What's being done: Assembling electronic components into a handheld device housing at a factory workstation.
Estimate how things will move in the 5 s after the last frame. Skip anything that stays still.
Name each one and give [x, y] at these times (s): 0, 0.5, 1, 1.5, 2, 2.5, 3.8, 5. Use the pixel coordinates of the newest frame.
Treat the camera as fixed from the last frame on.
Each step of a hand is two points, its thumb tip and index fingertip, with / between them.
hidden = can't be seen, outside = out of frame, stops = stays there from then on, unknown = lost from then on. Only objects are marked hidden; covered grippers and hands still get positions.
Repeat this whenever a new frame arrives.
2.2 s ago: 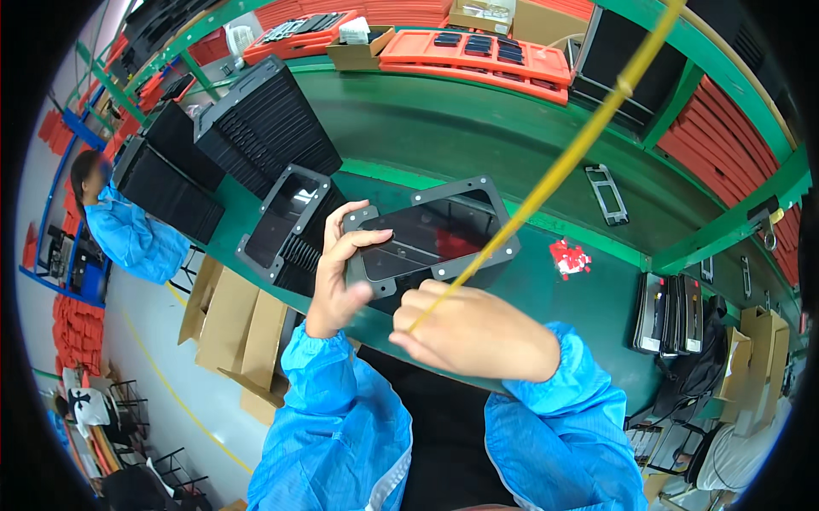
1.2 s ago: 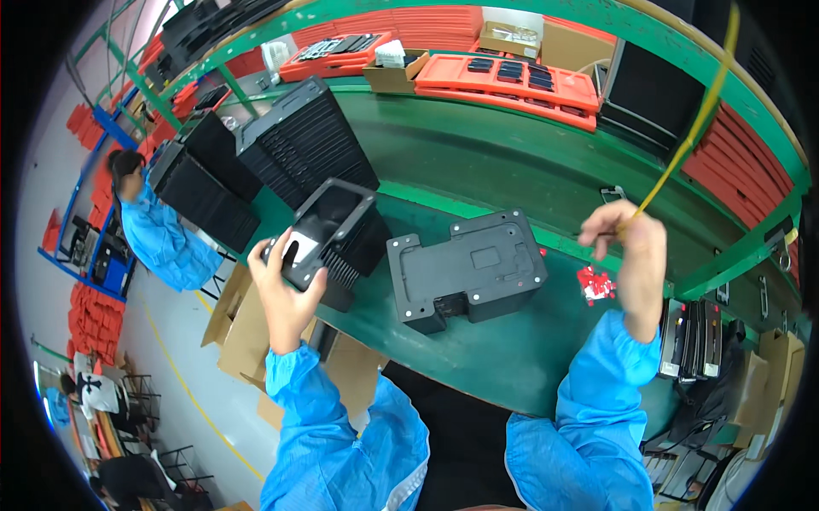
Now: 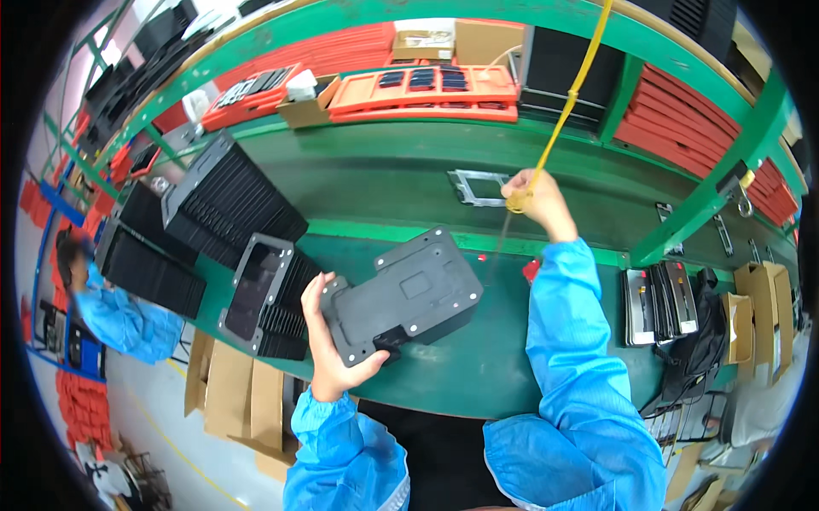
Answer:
silver phone mid-frame: [484, 188] [384, 295] [383, 300] [383, 302] [395, 294] stops
phone screen with silver back: [637, 307] [637, 307] [637, 307] [637, 307] [637, 307] [630, 297] [494, 400] [372, 323]
left hand: [387, 350]/[319, 274] [392, 356]/[337, 285] [396, 356]/[342, 286] [389, 355]/[360, 309] [326, 380]/[271, 304] [447, 425]/[453, 402] [499, 416]/[502, 389] [348, 395]/[369, 306]
right hand: [502, 190]/[509, 192] [415, 294]/[429, 289] [417, 289]/[435, 284] [408, 314]/[429, 295] [450, 327]/[456, 318] [624, 326]/[631, 308] [503, 393]/[509, 382] [453, 392]/[425, 383]

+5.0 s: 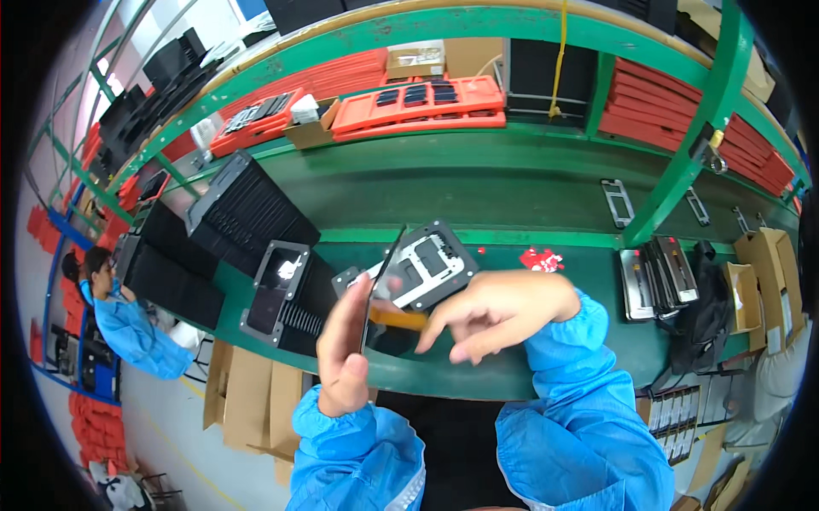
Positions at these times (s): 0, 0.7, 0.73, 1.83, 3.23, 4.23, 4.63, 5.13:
thin metal pick on a yellow cord: [550, 130] [550, 130] [550, 130] [550, 130] [452, 233] [486, 233] [486, 238] [514, 211]
black fixture tray: [412, 271] [412, 271] [412, 271] [412, 271] [315, 262] [308, 269] [270, 274] [271, 283]
phone screen with silver back: [383, 289] [412, 266] [412, 267] [411, 277] [318, 259] [312, 268] [270, 272] [270, 283]
left hand: [362, 352]/[380, 280] [404, 292]/[389, 233] [403, 296]/[390, 235] [369, 322]/[359, 277] [314, 301]/[295, 272] [313, 303]/[292, 253] [259, 299]/[231, 287] [287, 329]/[234, 282]
right hand: [459, 354]/[433, 350] [448, 242]/[446, 229] [447, 246]/[445, 231] [621, 174]/[597, 159] [490, 231]/[494, 265] [468, 227]/[480, 246] [468, 231]/[480, 249] [500, 201]/[501, 213]

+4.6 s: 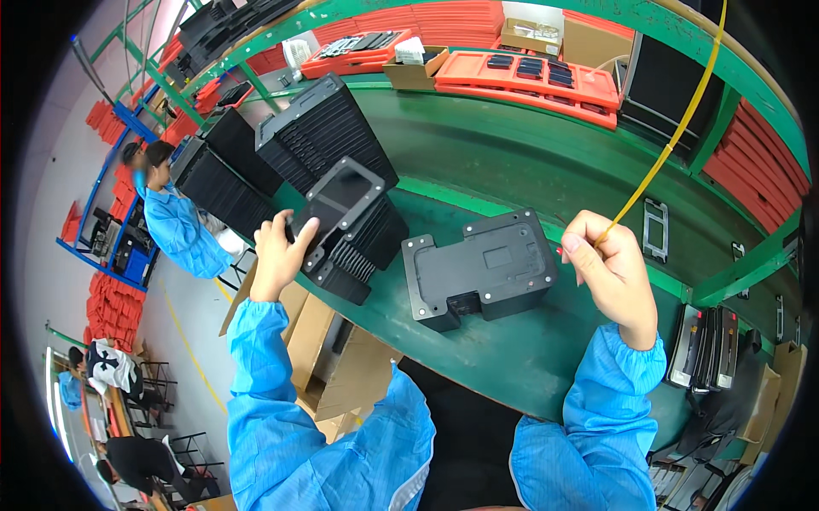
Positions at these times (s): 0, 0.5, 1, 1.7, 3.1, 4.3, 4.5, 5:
thin metal pick on a yellow cord: [584, 253] [620, 234] [648, 208] [667, 179] stops
silver phone mid-frame: [655, 230] [655, 230] [620, 216] [596, 207] [504, 273] stops
phone screen with silver back: [683, 345] [683, 345] [683, 345] [683, 345] [683, 345] [535, 365] [516, 379] [485, 330]
left hand: [315, 231]/[290, 212] [336, 270]/[294, 209] [337, 272]/[293, 209] [447, 316]/[406, 227] [389, 324]/[373, 276] [530, 416]/[538, 343] [521, 404]/[534, 351] [449, 344]/[513, 330]
right hand: [565, 237]/[569, 258] [608, 217]/[601, 228] [664, 192]/[632, 186] [598, 205]/[603, 203] [606, 282]/[619, 273] [550, 376]/[547, 356] [545, 372]/[538, 364] [560, 318]/[556, 302]

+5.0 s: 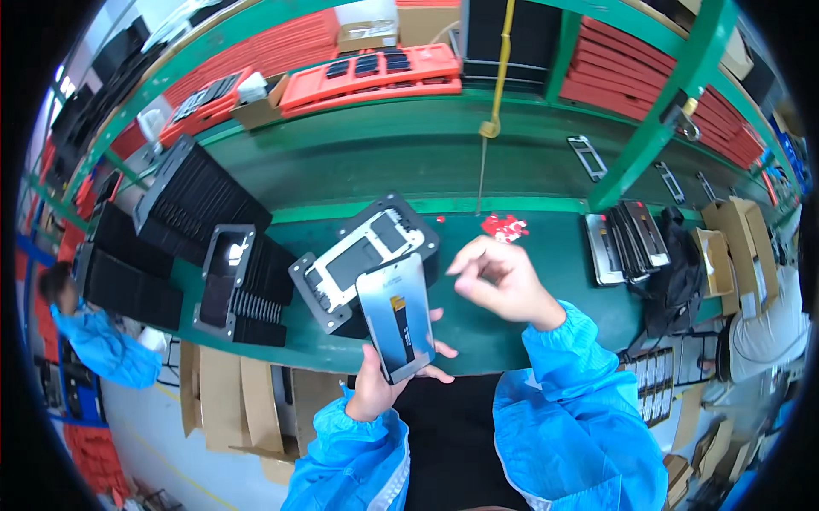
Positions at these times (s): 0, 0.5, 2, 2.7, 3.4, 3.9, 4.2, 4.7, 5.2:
thin metal pick on a yellow cord: [482, 169] [482, 169] [482, 169] [457, 187] [419, 255] [479, 163] stops
black fixture tray: [363, 261] [363, 261] [363, 261] [363, 261] [337, 254] [224, 273] stops
silver phone mid-frame: [587, 157] [587, 157] [587, 157] [587, 157] [587, 157] [587, 157] [543, 144] [465, 164] [408, 184]
phone screen with silver back: [397, 318] [332, 264] [369, 255] [364, 261] [341, 251] [218, 278] stops
left hand: [366, 344]/[423, 306] [335, 309]/[303, 253] [335, 300]/[299, 249] [322, 300]/[325, 268] [336, 324]/[310, 268] [226, 325]/[185, 304] [341, 332]/[289, 266] [360, 327]/[308, 263] [366, 322]/[289, 258]
right hand: [459, 276]/[449, 264] [419, 250]/[400, 246] [405, 231]/[399, 216] [453, 204]/[437, 223] [417, 264]/[424, 292] [508, 134]/[491, 146] [534, 153]/[541, 150] [477, 160]/[483, 157] [436, 179]/[441, 178]

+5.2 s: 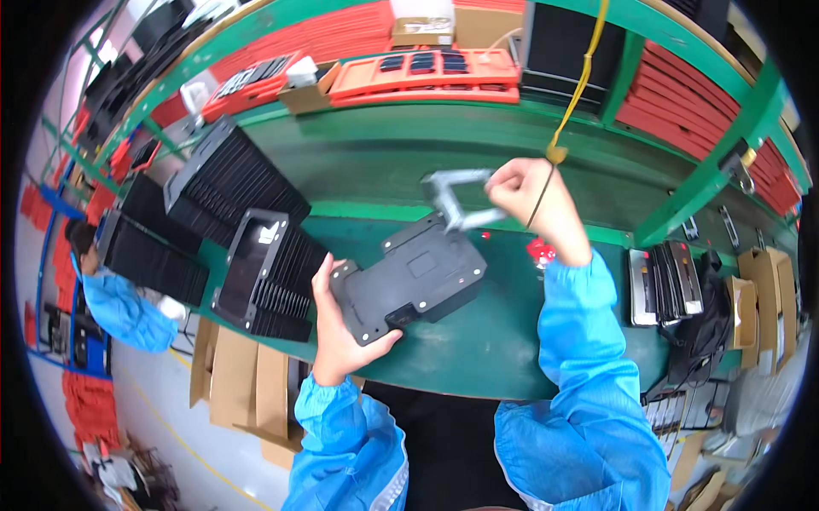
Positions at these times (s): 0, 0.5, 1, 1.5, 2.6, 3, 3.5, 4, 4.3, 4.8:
silver phone mid-frame: [466, 198] [395, 277] [400, 272] [442, 278] [442, 278] [442, 278] [442, 278] [442, 278] hidden hidden
phone screen with silver back: [641, 287] [641, 287] [641, 287] [648, 281] [483, 352] [456, 347] [384, 282] [421, 249] [417, 259] [418, 262]
left hand: [399, 332]/[328, 254] [405, 332]/[327, 253] [397, 333]/[374, 288] [332, 412]/[353, 378] [471, 381]/[498, 359] [417, 369]/[467, 331] [365, 334]/[388, 265] [405, 279]/[383, 216] [406, 295]/[383, 226] [391, 297]/[370, 232]
right hand: [492, 194]/[497, 192] [426, 258]/[437, 254] [417, 278]/[431, 268] [621, 272]/[632, 270] [554, 309]/[550, 306] [549, 239]/[555, 238] [482, 345]/[458, 336] [464, 211]/[460, 209] [450, 241]/[450, 222] [449, 249]/[455, 228]

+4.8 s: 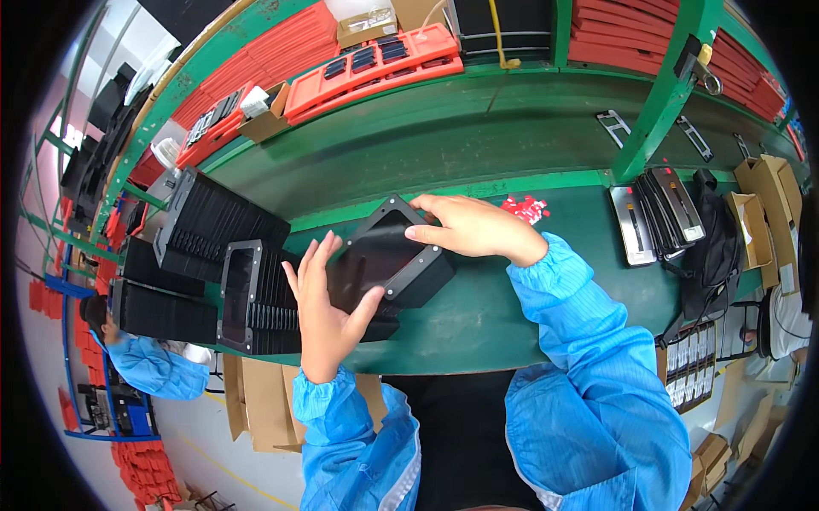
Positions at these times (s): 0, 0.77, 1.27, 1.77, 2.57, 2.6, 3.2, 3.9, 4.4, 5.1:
thin metal pick on a yellow cord: [508, 72] [455, 184] [404, 343] [473, 180] [495, 85] stops
black fixture tray: [381, 255] [381, 255] [381, 255] [225, 309] [235, 293] stops
silver phone mid-frame: [616, 128] [616, 128] [616, 128] [616, 128] [543, 140] [535, 141] [441, 168] [378, 273] [378, 266] [378, 266]
phone screen with silver back: [379, 254] [372, 267] [372, 267] [225, 306] [232, 293] stops
phone screen with silver back: [632, 225] [632, 225] [632, 225] [632, 225] [632, 225] [632, 225] [632, 225] [632, 225] [630, 210] [474, 334]
left hand: [365, 293]/[326, 239] [349, 316]/[334, 277] [366, 326]/[341, 280] [250, 346]/[215, 325] [379, 327]/[317, 270] [378, 328]/[315, 272] [387, 329]/[304, 272] [390, 333]/[357, 292] [373, 401]/[362, 362] [502, 365]/[469, 308]
right hand: [409, 234]/[415, 211] [451, 174]/[437, 188] [402, 359]/[409, 346] [535, 110]/[464, 165] [552, 127]/[560, 123] [546, 126]/[554, 122] [464, 166]/[469, 161] [386, 275]/[397, 253] [609, 218]/[616, 204] [480, 330]/[468, 315]

